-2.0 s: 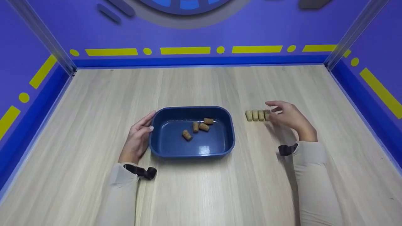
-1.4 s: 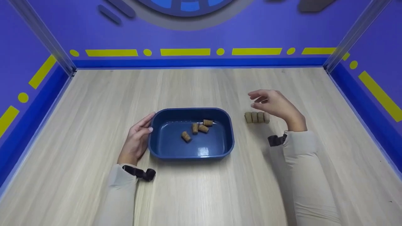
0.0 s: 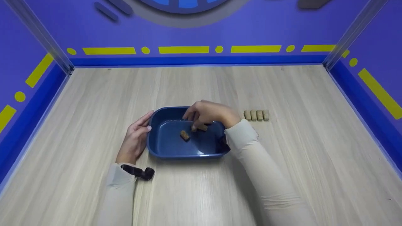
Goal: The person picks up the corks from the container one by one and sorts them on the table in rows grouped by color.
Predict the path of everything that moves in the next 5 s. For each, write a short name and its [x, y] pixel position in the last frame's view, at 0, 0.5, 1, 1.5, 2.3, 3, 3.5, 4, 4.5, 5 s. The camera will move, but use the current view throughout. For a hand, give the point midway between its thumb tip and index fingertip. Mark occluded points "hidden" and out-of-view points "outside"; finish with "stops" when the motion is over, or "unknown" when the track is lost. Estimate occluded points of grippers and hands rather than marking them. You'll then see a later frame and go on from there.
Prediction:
dark brown cork: [185, 135] [184, 135] [185, 135] [184, 134] [191, 121] [221, 112] [243, 121] [249, 127] stops
right hand: [191, 126] [186, 134] [186, 138] [188, 138] [194, 124] [223, 116] [244, 124] [251, 130] stops

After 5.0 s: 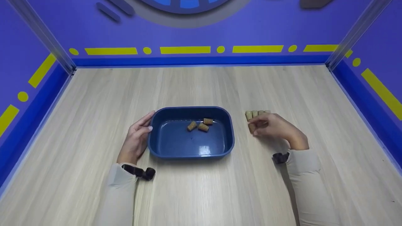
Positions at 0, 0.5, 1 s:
right hand: [254, 131] [255, 129] [254, 123]

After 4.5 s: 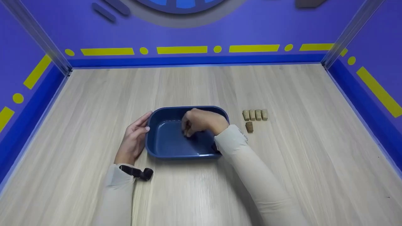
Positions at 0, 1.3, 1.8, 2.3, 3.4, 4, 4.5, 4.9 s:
dark brown cork: [187, 131] [188, 129] [188, 123] [193, 115] [213, 113] [227, 111] [244, 117] [252, 121]
right hand: [188, 136] [189, 133] [194, 125] [197, 119] [215, 116] [230, 114] [246, 120] [255, 122]

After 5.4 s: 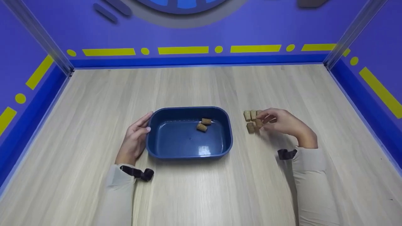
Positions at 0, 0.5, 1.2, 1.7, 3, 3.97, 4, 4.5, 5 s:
right hand: [262, 125] [261, 128] [260, 129] [258, 122] [208, 121] [203, 130] stops

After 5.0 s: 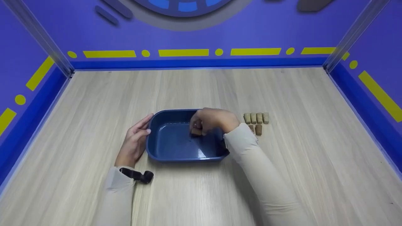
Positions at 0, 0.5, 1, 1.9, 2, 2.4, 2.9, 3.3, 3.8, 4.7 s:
dark brown cork: [197, 132] [200, 123] [218, 117] [249, 122] [252, 123] [262, 124] [268, 128] [266, 130] stops
right hand: [202, 134] [206, 125] [221, 121] [252, 125] [255, 126] [266, 128] [269, 131] [267, 134] [265, 133] [264, 124]

